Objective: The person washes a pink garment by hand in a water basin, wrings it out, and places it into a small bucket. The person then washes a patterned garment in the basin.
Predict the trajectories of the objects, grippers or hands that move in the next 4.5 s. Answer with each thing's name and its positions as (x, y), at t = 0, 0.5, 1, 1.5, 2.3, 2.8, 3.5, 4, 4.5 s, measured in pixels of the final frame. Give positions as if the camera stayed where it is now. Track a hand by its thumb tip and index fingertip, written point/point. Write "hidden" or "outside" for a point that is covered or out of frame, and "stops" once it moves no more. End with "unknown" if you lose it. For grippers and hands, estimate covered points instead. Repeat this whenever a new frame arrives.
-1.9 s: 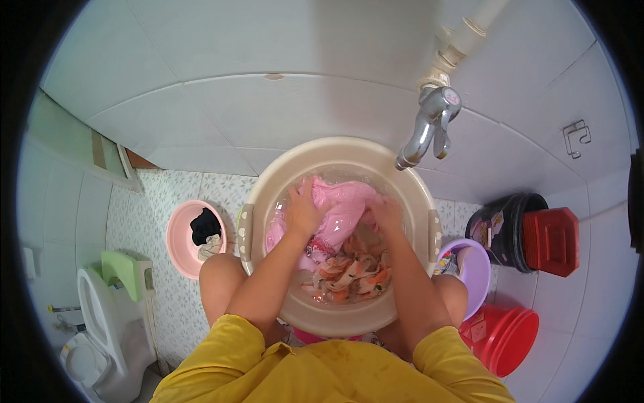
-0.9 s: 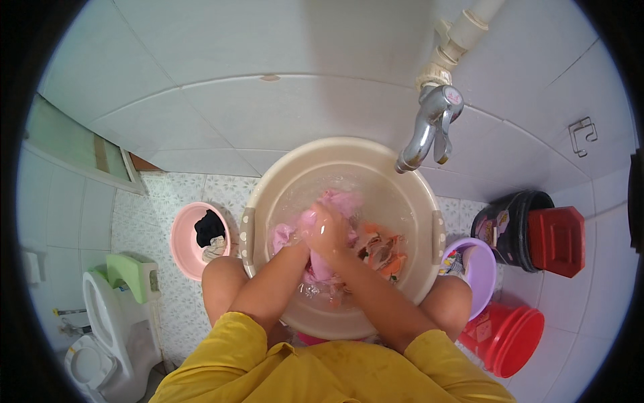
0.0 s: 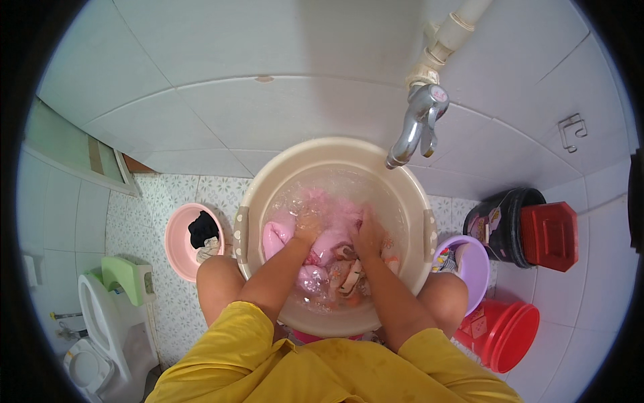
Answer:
pink garment with red print: (322, 232) (338, 214) (327, 220) (323, 223) (330, 223) (325, 223) (336, 222) (333, 223) (340, 225)
left hand: (323, 216)/(323, 198) (339, 204)/(342, 177) (331, 201)/(333, 191) (341, 205)/(352, 199) (335, 223)/(338, 202) (336, 196)/(354, 195) (327, 221)/(331, 192) (312, 198)/(303, 195) (340, 211)/(336, 197)
right hand: (350, 223)/(366, 203) (371, 197)/(374, 192) (353, 208)/(364, 193) (316, 209)/(323, 201) (357, 218)/(363, 195) (316, 207)/(323, 204) (349, 202)/(353, 177) (356, 205)/(373, 194) (312, 205)/(321, 201)

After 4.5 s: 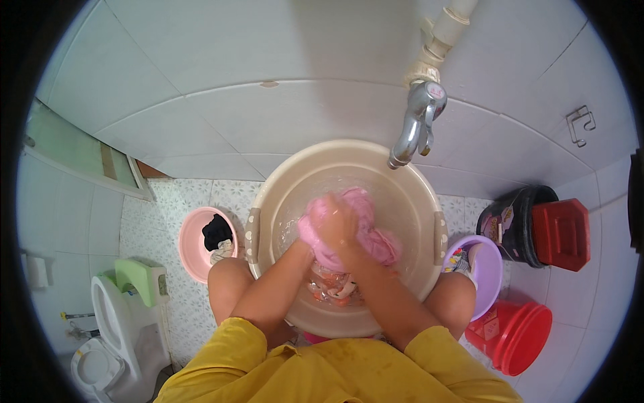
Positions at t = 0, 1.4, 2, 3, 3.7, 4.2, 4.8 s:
left hand: (344, 212)/(340, 199) (334, 197)/(347, 188) (329, 230)/(332, 213) (332, 200)/(327, 194) (335, 203)/(326, 190) (336, 212)/(340, 204) (346, 245)/(349, 207)
right hand: (315, 207)/(324, 203) (311, 216)/(313, 211) (350, 218)/(353, 197) (363, 191)/(368, 184) (366, 210)/(380, 197) (357, 185)/(367, 183) (366, 221)/(375, 189)

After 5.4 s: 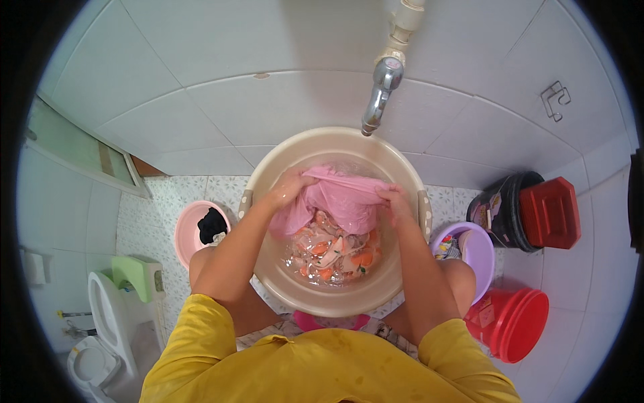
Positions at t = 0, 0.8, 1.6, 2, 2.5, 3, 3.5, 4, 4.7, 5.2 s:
pink garment with red print: (337, 197) (341, 183) (337, 194) (335, 192) (319, 207) (330, 190) (326, 191) (335, 186) (337, 189) (317, 196)
orange and beige patterned garment: (333, 252) (333, 252) (333, 252) (333, 252) (333, 252) (344, 251) (347, 265) (340, 252) stops
left hand: (316, 180)/(319, 177) (323, 166)/(319, 161) (327, 219)/(332, 192) (333, 186)/(319, 162) (318, 186)/(319, 185) (319, 200)/(315, 182) (332, 266)/(336, 255) (333, 206)/(336, 209) (331, 207)/(320, 206) (327, 186)/(344, 188)
right hand: (377, 186)/(374, 185) (385, 166)/(363, 163) (349, 208)/(355, 182) (344, 192)/(365, 174) (318, 177)/(327, 168) (367, 212)/(384, 201) (355, 224)/(373, 212) (373, 178)/(377, 171) (357, 197)/(372, 183) (313, 196)/(318, 187)

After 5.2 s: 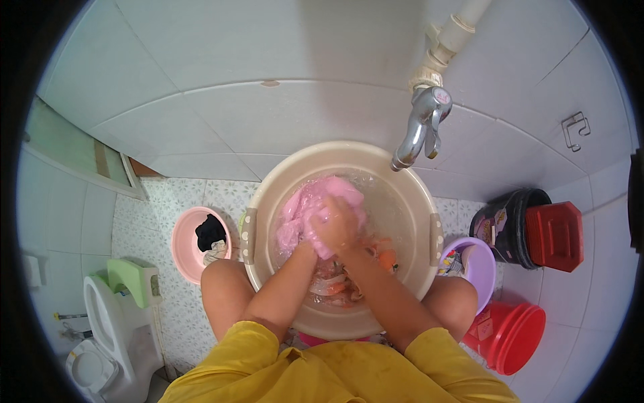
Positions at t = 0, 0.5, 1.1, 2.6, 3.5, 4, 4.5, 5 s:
pink garment with red print: (322, 212) (322, 208) (325, 208) (328, 211) (318, 214) (315, 213) (322, 207) (341, 218)
left hand: (334, 203)/(351, 204) (320, 203)/(322, 200) (320, 206)/(319, 211) (330, 201)/(337, 203) (328, 217)/(332, 207) (340, 201)/(330, 197) (335, 184)/(343, 189) (356, 224)/(359, 212)
right hand: (319, 215)/(324, 205) (346, 219)/(358, 191) (378, 208)/(374, 206) (372, 209)/(384, 195) (319, 216)/(331, 204) (350, 229)/(358, 205) (342, 232)/(344, 209) (376, 199)/(372, 203)

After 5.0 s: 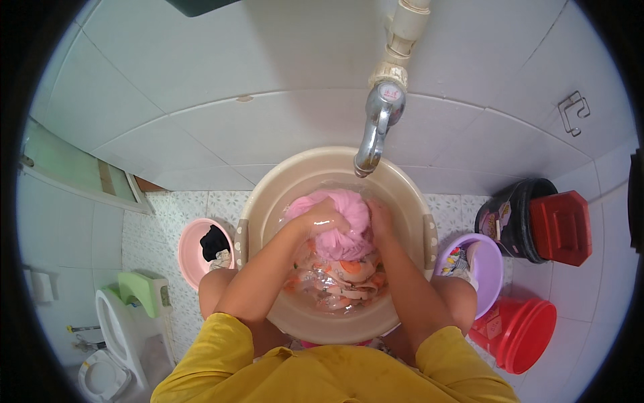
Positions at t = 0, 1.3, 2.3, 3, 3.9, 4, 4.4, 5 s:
pink garment with red print: (334, 222) (330, 221) (328, 242) (328, 243) (332, 223) (329, 223) (334, 216) (340, 202)
left hand: (345, 228)/(350, 215) (316, 196)/(320, 195) (325, 233)/(326, 207) (330, 216)/(332, 207) (293, 234)/(297, 221) (279, 227)/(282, 217) (332, 240)/(328, 205) (314, 206)/(314, 186)
right hand: (369, 200)/(365, 205) (342, 218)/(355, 202) (340, 225)/(346, 199) (352, 194)/(360, 186) (378, 198)/(377, 197) (375, 199)/(378, 193) (369, 231)/(377, 209) (385, 174)/(361, 175)

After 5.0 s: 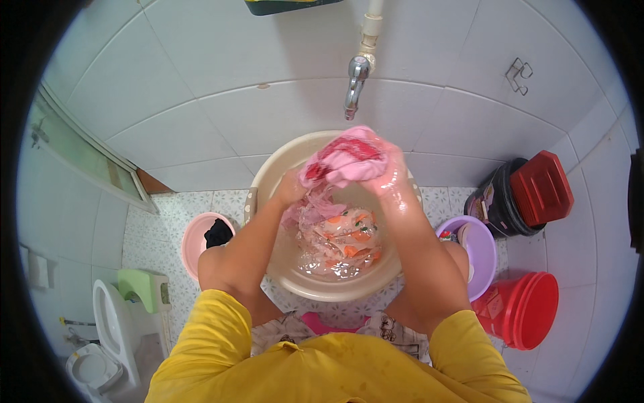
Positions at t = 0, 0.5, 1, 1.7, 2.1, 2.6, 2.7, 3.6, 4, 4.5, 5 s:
pink garment with red print: (340, 166) (329, 172) (308, 209) (317, 196) (322, 206) (314, 199) (314, 196) (317, 177) (327, 187) (332, 199) (328, 205)
left hand: (319, 177)/(318, 163) (332, 166)/(323, 150) (272, 188)/(278, 177) (315, 170)/(322, 178) (326, 179)/(321, 181) (304, 180)/(314, 174) (291, 178)/(309, 167) (318, 173)/(306, 161) (325, 187)/(317, 168) (322, 183)/(337, 190) (325, 193)/(338, 197)
right hand: (372, 133)/(355, 134) (356, 180)/(321, 185) (344, 192)/(323, 185) (317, 212)/(310, 196) (312, 224)/(323, 217) (320, 214)/(316, 202) (319, 201)/(312, 200) (345, 158)/(317, 178) (346, 169)/(335, 169) (334, 185)/(339, 175) (327, 200)/(328, 187)

